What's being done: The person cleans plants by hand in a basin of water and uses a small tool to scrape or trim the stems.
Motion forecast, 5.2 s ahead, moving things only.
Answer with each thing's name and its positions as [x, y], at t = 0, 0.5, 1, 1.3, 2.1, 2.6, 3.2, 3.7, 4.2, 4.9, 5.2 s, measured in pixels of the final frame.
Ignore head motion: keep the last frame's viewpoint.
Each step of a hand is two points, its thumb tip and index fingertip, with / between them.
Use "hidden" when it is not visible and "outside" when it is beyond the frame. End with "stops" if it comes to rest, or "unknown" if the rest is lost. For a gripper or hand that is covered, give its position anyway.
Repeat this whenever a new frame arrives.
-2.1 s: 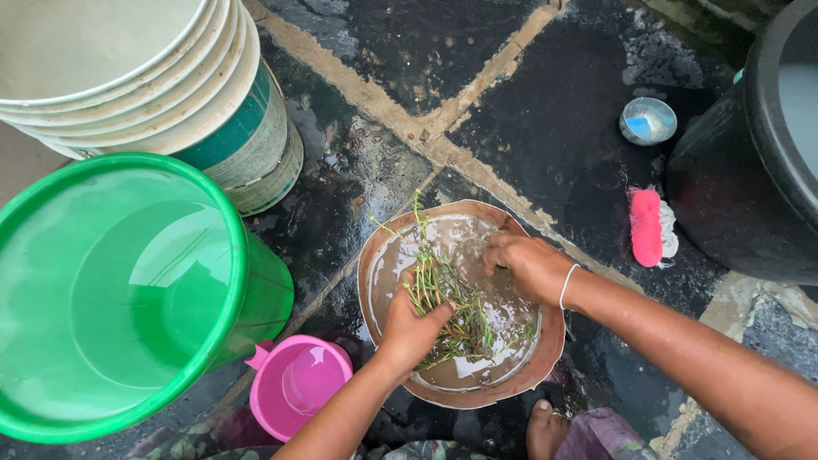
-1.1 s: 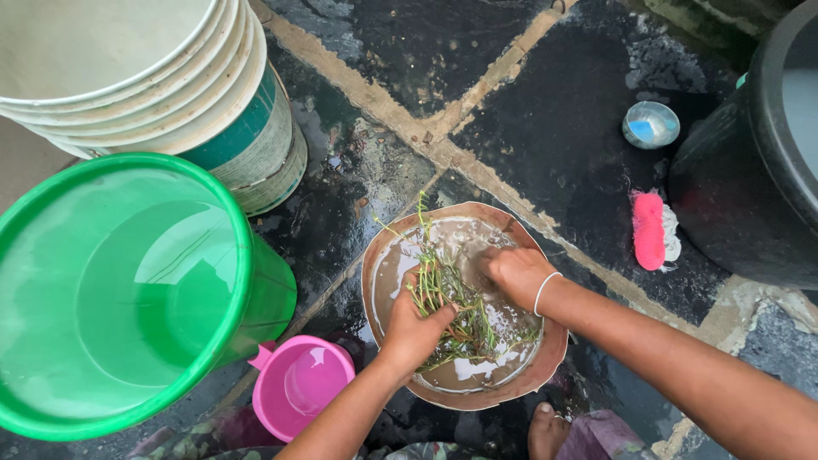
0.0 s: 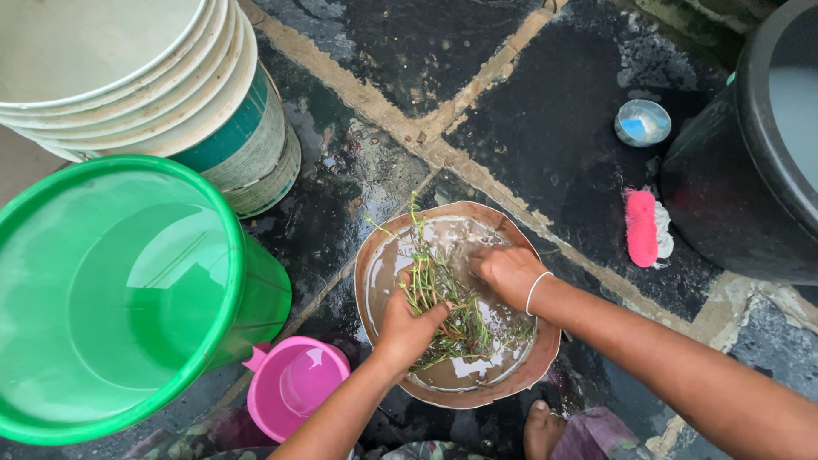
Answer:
right hand: [493, 279]/[478, 271] [513, 258]/[493, 237] [514, 228]/[500, 199] [493, 275]/[470, 265] [507, 275]/[489, 269] [494, 284]/[474, 279] [502, 297]/[481, 287] [502, 266]/[490, 260] [500, 251]/[490, 239] [511, 265]/[497, 245] [518, 287]/[501, 286]

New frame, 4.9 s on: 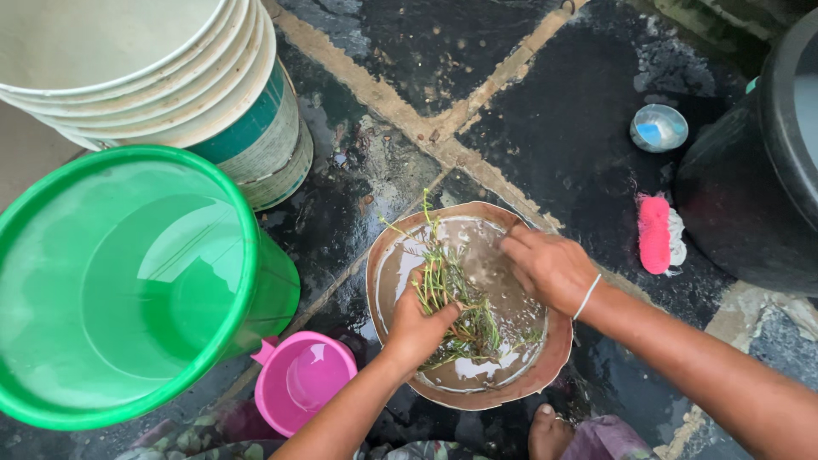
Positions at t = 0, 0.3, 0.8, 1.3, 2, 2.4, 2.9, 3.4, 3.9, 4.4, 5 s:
right hand: [520, 268]/[506, 248] [525, 290]/[507, 288] [495, 285]/[478, 273] [511, 287]/[500, 277] [511, 265]/[494, 257] [527, 262]/[507, 245] [521, 278]/[502, 263] [506, 279]/[491, 271] [509, 272]/[492, 265] [507, 289]/[489, 280] [510, 290]/[503, 285]

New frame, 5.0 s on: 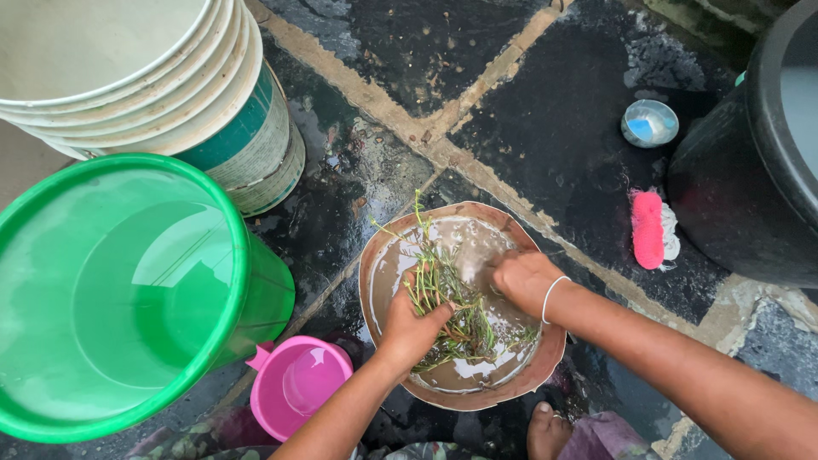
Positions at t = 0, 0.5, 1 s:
right hand: [506, 288]/[499, 283] [514, 266]/[497, 256] [521, 292]/[498, 279]

